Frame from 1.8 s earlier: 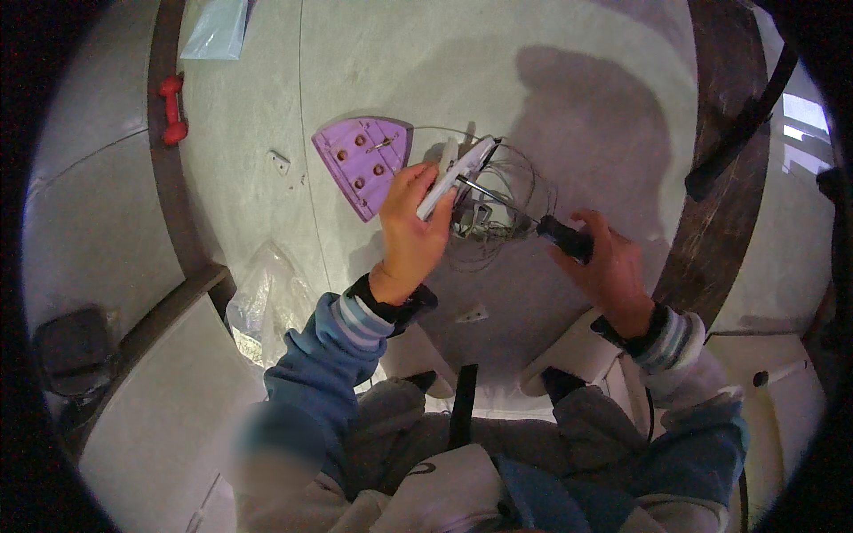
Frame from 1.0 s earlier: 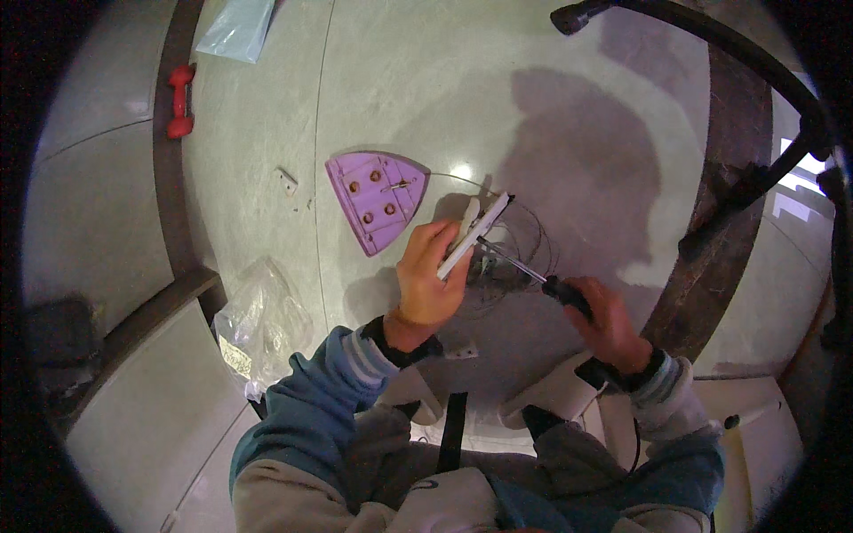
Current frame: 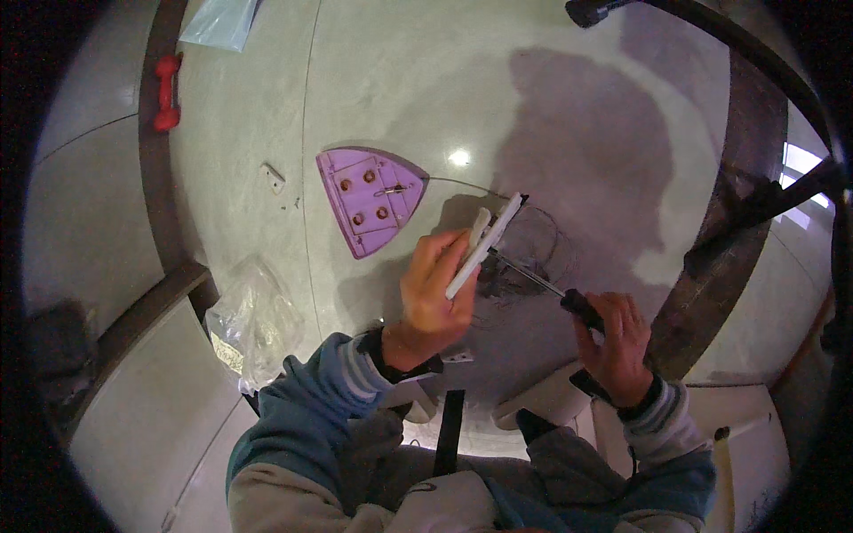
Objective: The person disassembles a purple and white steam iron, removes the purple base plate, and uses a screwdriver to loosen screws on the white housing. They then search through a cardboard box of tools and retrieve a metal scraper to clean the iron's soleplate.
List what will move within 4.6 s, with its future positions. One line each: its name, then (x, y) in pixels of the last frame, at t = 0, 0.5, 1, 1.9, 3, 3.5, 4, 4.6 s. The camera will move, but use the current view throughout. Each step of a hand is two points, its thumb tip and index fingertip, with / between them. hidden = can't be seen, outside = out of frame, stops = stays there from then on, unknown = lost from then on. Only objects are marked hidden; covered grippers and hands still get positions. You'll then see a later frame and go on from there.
white steam iron housing with cord: (489, 253) (429, 191) (419, 182) (409, 177) (406, 172) (403, 171) (404, 172) (410, 176)
black-handled screwdriver: (570, 300) (504, 264) (512, 235) (486, 246) (482, 241) (483, 242) (479, 234) (488, 235)
left hand: (472, 266)/(467, 235) (408, 201)/(397, 173) (399, 186)/(390, 161) (391, 172)/(385, 142) (384, 161)/(381, 132) (379, 159)/(378, 131) (381, 162)/(378, 132) (388, 168)/(382, 137)
right hand: (578, 318)/(589, 294) (534, 292)/(523, 289) (529, 269)/(550, 242) (514, 266)/(502, 271) (500, 272)/(490, 269) (498, 271)/(511, 242) (493, 272)/(499, 249) (506, 266)/(514, 243)

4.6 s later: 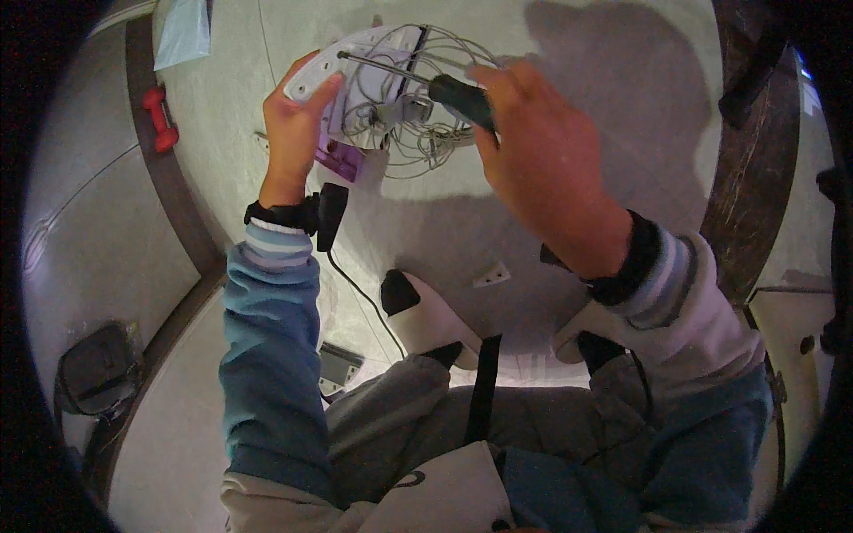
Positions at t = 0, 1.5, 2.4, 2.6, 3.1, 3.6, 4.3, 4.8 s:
white steam iron housing with cord: (368, 80) (408, 84) (408, 84) (407, 88) (403, 90) (396, 88) (380, 89) (377, 91)
black-handled screwdriver: (443, 88) (510, 145) (514, 146) (512, 144) (520, 132) (490, 142) (472, 129) (484, 113)
left hand: (340, 77)/(330, 56) (376, 69)/(381, 70) (377, 75)/(387, 56) (386, 79)/(391, 64) (383, 76)/(386, 66) (363, 69)/(371, 61) (342, 73)/(352, 59) (339, 76)/(348, 58)
right hand: (479, 119)/(476, 89) (520, 177)/(535, 143) (524, 177)/(538, 143) (522, 176)/(537, 141) (530, 165)/(542, 130) (513, 138)/(499, 178) (491, 176)/(493, 133) (509, 140)/(507, 153)

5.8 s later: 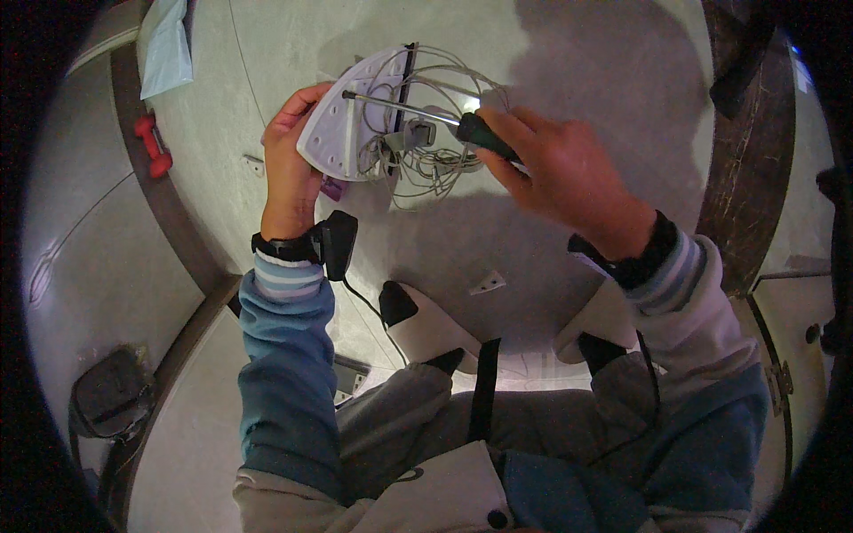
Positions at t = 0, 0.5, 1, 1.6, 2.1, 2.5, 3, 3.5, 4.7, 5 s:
white steam iron housing with cord: (360, 115) (365, 114) (396, 118) (460, 110) (472, 99) (473, 101) (458, 104) (438, 108) (408, 98) (419, 88)
black-handled screwdriver: (469, 127) (470, 130) (476, 132) (484, 136) (491, 133) (494, 130) (487, 122) (478, 114) (599, 60) hidden
left hand: (322, 102)/(331, 85) (328, 98)/(326, 72) (349, 100)/(316, 62) (369, 92)/(372, 90) (373, 86)/(385, 85) (372, 89)/(383, 86) (362, 89)/(372, 83) (352, 86)/(368, 85) (343, 108)/(328, 99) (353, 106)/(341, 96)
right hand: (486, 157)/(487, 121) (492, 159)/(488, 122) (503, 162)/(497, 126) (513, 155)/(504, 123) (524, 149)/(516, 123) (523, 150)/(517, 123) (524, 128)/(512, 133) (521, 136)/(513, 95) (607, 90)/(616, 50) unknown

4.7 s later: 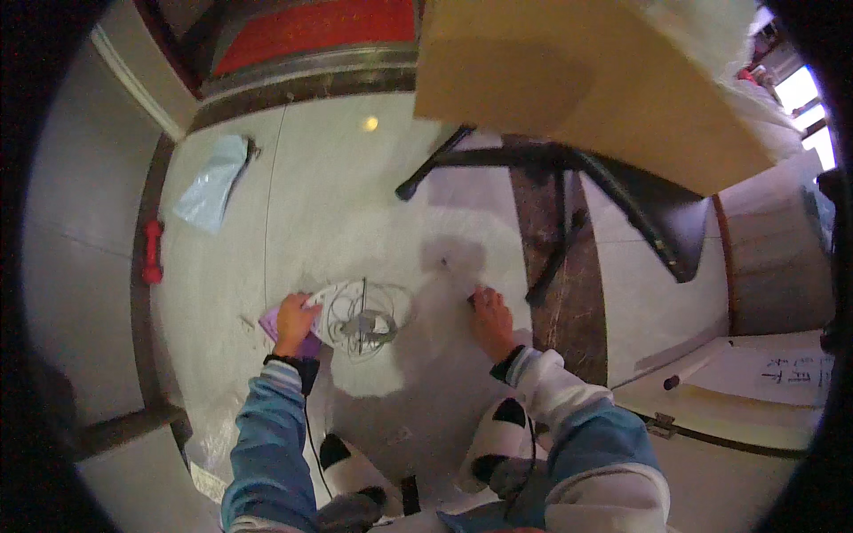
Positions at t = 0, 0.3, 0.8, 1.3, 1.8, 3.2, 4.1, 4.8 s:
white steam iron housing with cord: (346, 317) (354, 311) (368, 312) stops
black-handled screwdriver: (468, 296) (538, 256) stops
filled white plastic shopping bag: (700, 33) (700, 33) (700, 33) (556, 60) (523, 49) (580, 343) (501, 321) (539, 291)
yellow and black claw hammer: hidden hidden hidden hidden hidden (684, 101) (684, 101) (651, 108)
left hand: (319, 310)/(308, 301) (324, 311)/(316, 302) (271, 246)/(269, 229) (234, 205)/(246, 169) outside (335, 408)/(323, 382) (457, 316)/(452, 313) (520, 163)/(545, 58)
right hand: (474, 311)/(479, 288) (452, 354)/(436, 312) unknown

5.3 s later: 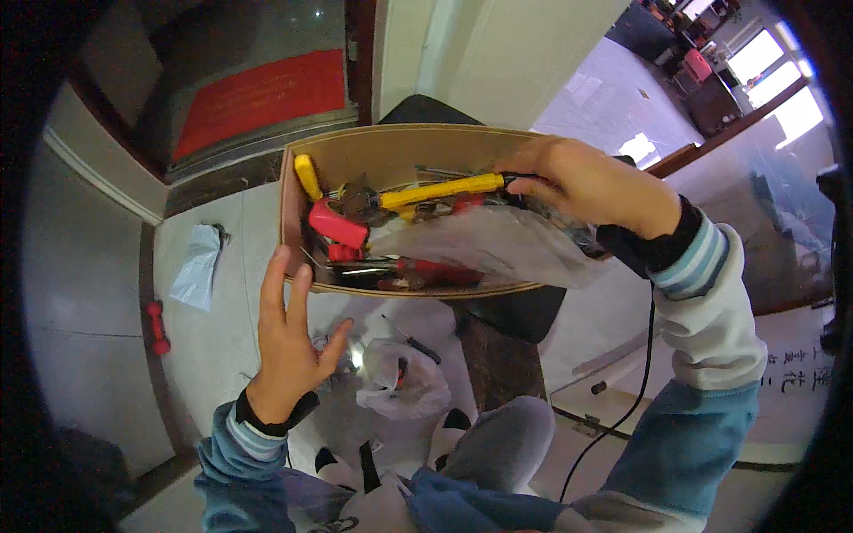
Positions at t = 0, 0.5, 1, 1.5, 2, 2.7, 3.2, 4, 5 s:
yellow and black claw hammer: (464, 187) (417, 159) stops
large clear plastic bag of hardware: (533, 247) (516, 236) (553, 180) (555, 207) (546, 206) (500, 185) (517, 168) (518, 162) (532, 166)
red-handled tool: (433, 270) (433, 270) (433, 270) (433, 270) (433, 270) (421, 236) (402, 234) stops
left hand: (341, 323)/(304, 263) (345, 324)/(306, 266) (341, 323)/(303, 271) (337, 327)/(293, 271) (332, 339)/(293, 287) (320, 338)/(286, 301) (311, 332)/(277, 304) (304, 328)/(267, 296) (299, 323)/(261, 297)
right hand: (517, 186)/(501, 166) (515, 265)/(488, 211) (565, 140)/(562, 133) (515, 254)/(486, 242) (464, 280)/(449, 255) (482, 273)/(418, 264) (536, 253)/(506, 240) (560, 227)/(528, 177) (597, 144)/(600, 136)

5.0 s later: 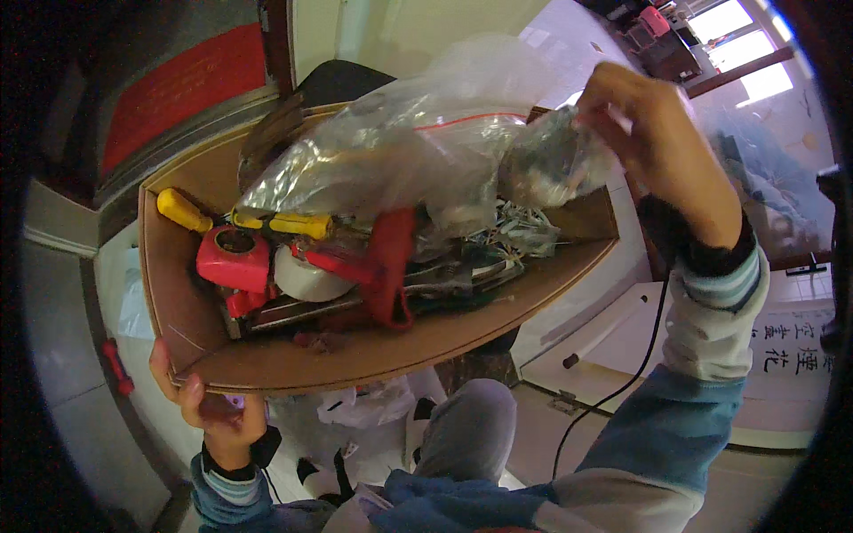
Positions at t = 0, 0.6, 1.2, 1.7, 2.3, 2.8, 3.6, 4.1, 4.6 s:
large clear plastic bag of hardware: (500, 140) (495, 120) (494, 129) (488, 180) (562, 216) (588, 217) (588, 130) (371, 28) (577, 176)
left hand: (242, 376)/(187, 376) (239, 376)/(184, 377) (250, 370)/(198, 373) (272, 365)/(244, 364) (260, 357)/(241, 359) (257, 358)/(231, 364) (260, 354)/(241, 358) (258, 348)/(220, 357) (255, 349)/(220, 356)
right hand: (592, 117)/(598, 109) (579, 61)/(579, 51) (601, 102)/(595, 84) (547, 212)/(508, 95) (605, 256)/(585, 237) (618, 280)/(591, 201) (645, 143)/(637, 120) unknown

